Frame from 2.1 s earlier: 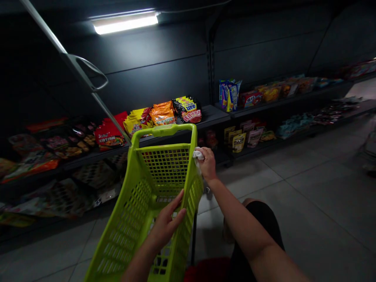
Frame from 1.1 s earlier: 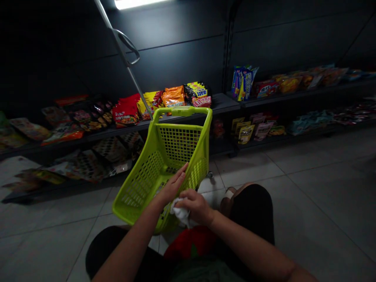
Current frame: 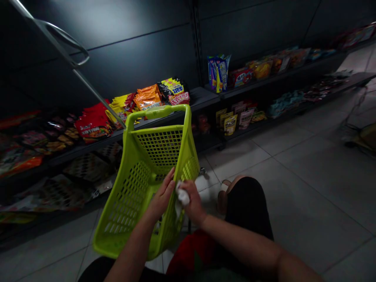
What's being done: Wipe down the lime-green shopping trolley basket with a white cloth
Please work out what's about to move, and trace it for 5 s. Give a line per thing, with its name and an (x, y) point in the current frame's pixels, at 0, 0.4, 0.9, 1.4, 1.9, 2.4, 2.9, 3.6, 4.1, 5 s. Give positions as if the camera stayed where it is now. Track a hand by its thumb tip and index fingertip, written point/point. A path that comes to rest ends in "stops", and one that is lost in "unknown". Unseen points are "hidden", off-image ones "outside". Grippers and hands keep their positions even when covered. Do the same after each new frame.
lime-green shopping trolley: (150, 180) (151, 178) (149, 181) (142, 182) (145, 177) (145, 178) (146, 174) (149, 177) (156, 179) (156, 181)
white cloth: (183, 195) (189, 143) (182, 167) (179, 167) (177, 168) (174, 177) (181, 173) (179, 182) (195, 167) (196, 175)
left hand: (173, 180)/(175, 169) (176, 184)/(175, 173) (170, 190)/(169, 176) (164, 190)/(163, 176) (165, 183)/(163, 171) (166, 183)/(163, 171) (167, 180)/(164, 168) (170, 184)/(167, 171) (174, 193)/(174, 178) (173, 201)/(176, 184)
right hand: (181, 194)/(179, 189) (188, 150)/(188, 141) (180, 176)/(179, 170) (180, 168)/(180, 162) (177, 175)/(177, 166) (175, 174)/(175, 167) (180, 180)/(181, 172) (178, 186)/(177, 179) (193, 171)/(192, 165) (197, 175)/(199, 169)

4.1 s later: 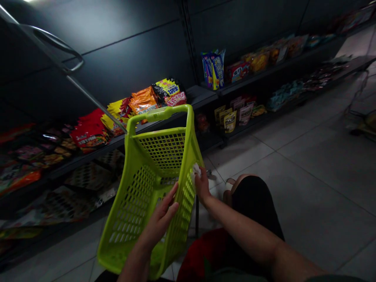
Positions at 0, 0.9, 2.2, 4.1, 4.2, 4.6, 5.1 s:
lime-green shopping trolley: (156, 188) (156, 191) (160, 189) (158, 184) (159, 187) (158, 185) (159, 174)
white cloth: (197, 171) (198, 179) (188, 251) hidden (217, 168) (205, 167) (219, 147)
left hand: (176, 202)/(176, 184) (176, 211)/(178, 192) (180, 209)/(181, 189) (169, 226)/(174, 198) (165, 229)/(172, 201) (147, 210)/(154, 196) (141, 194)/(147, 199)
right hand: (195, 175)/(194, 168) (200, 180)/(202, 173) (184, 246)/(187, 233) unknown

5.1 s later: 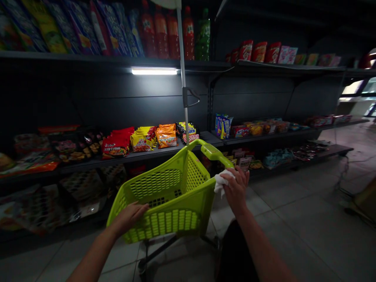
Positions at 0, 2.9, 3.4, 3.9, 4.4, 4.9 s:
lime-green shopping trolley: (172, 192) (159, 195) (160, 195) (150, 199) (140, 213) (131, 210)
white cloth: (222, 182) hidden hidden (179, 204) (196, 194) (176, 199)
left hand: (149, 207)/(148, 215) (170, 194)/(171, 203) (171, 194)/(173, 202) unknown

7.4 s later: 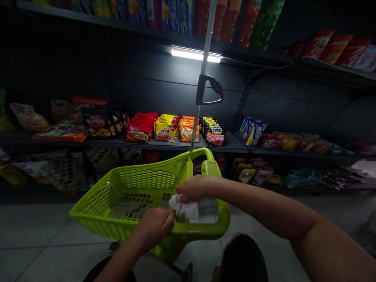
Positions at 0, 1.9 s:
lime-green shopping trolley: (152, 202) (173, 199)
white cloth: (191, 208) (222, 237)
left hand: (172, 213)/(169, 227) (163, 209)/(160, 224)
right hand: (183, 199)/(182, 194) (229, 222)/(212, 216)

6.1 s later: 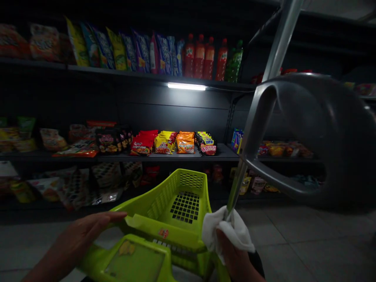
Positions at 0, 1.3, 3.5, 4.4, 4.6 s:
lime-green shopping trolley: (173, 219) (184, 198) (182, 189) (182, 184) (180, 184)
white cloth: (226, 231) (193, 258) (234, 189) (173, 207) (165, 198)
left hand: (105, 213)/(121, 214) (154, 176)/(158, 185) (154, 182)/(149, 190) (160, 179)/(152, 189) (159, 181)/(152, 189)
right hand: (217, 226)/(216, 224) (187, 234)/(182, 229) (237, 186)/(234, 182) (169, 216)/(165, 217) (164, 213)/(157, 210)

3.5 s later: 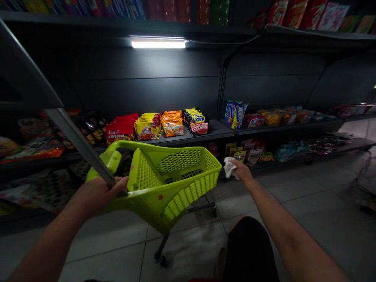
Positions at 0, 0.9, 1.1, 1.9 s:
white cloth: (230, 168) (159, 202) (146, 196) (161, 209)
right hand: (233, 164)/(230, 161) (156, 213)/(150, 216) (147, 212)/(136, 212) (164, 209)/(159, 204)

